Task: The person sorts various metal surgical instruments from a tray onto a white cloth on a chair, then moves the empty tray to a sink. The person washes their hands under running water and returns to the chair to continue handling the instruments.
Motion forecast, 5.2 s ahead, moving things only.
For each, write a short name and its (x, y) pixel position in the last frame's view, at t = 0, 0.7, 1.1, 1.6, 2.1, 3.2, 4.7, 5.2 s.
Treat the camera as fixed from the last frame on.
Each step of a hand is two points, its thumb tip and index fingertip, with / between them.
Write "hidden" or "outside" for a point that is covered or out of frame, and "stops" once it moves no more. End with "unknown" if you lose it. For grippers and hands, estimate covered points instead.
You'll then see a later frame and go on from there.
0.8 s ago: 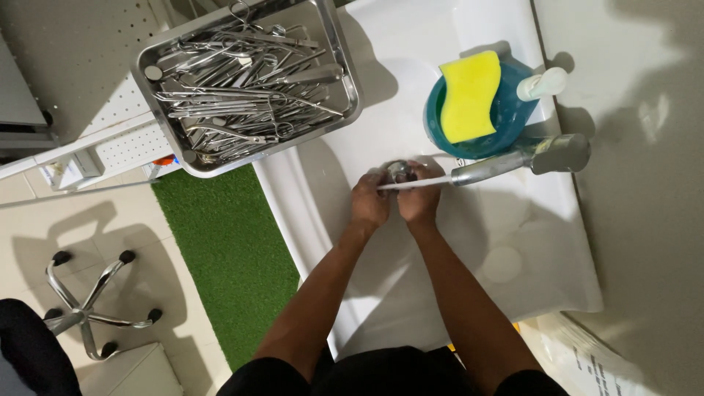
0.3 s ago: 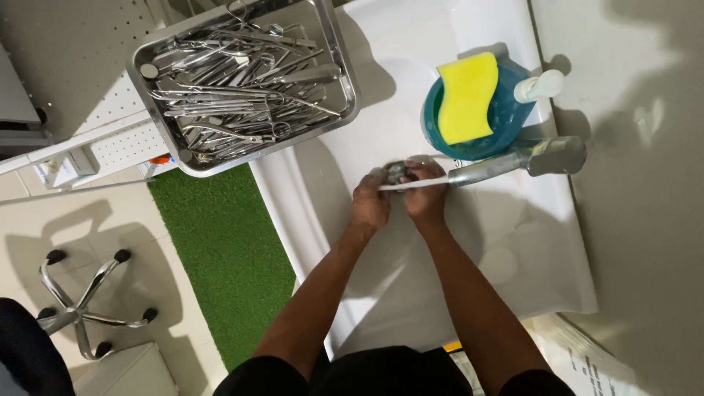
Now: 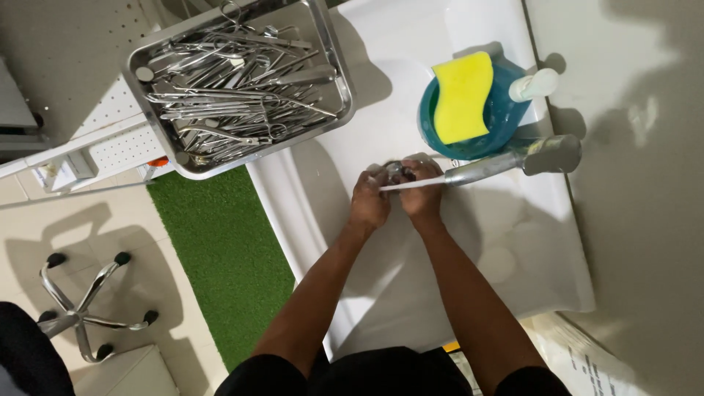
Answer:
left hand: (384, 182)/(385, 170) (357, 172)/(360, 171) (387, 163)/(405, 167) (374, 173)/(367, 169) (414, 169)/(429, 182) (439, 269)/(423, 207) (399, 223)/(380, 179) (387, 321)/(386, 278)
right hand: (402, 174)/(407, 162) (394, 166)/(389, 178) (412, 162)/(403, 171) (417, 190)/(414, 182) (440, 171)/(416, 178) (459, 278)/(442, 215) (389, 198)/(391, 199) (396, 215)/(395, 183)

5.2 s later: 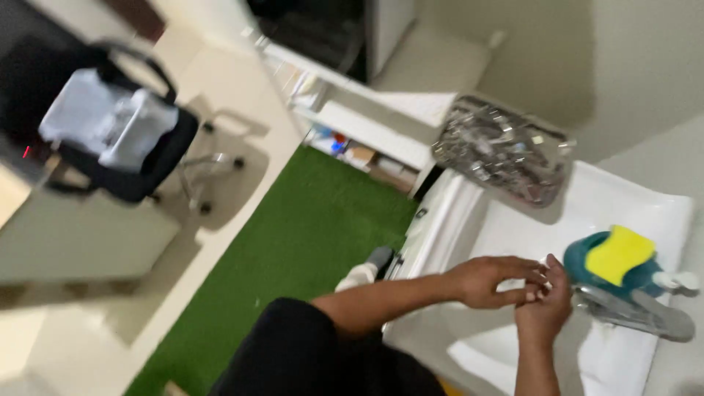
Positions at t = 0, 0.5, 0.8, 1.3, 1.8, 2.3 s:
cloth-lined tray of surgical instruments: (108, 121) (108, 121) (108, 121) (108, 121) (108, 121) (117, 132)
left hand: (528, 301)/(540, 282) (384, 239)/(387, 228) (265, 208)/(271, 200) (125, 176)/(131, 172) (65, 112)/(67, 113) (72, 108)/(64, 101)
right hand: (531, 276)/(547, 259) (413, 238)/(409, 232) (294, 204)/(291, 203) (179, 175)/(180, 184) (148, 135)/(152, 138) (144, 134)/(152, 136)

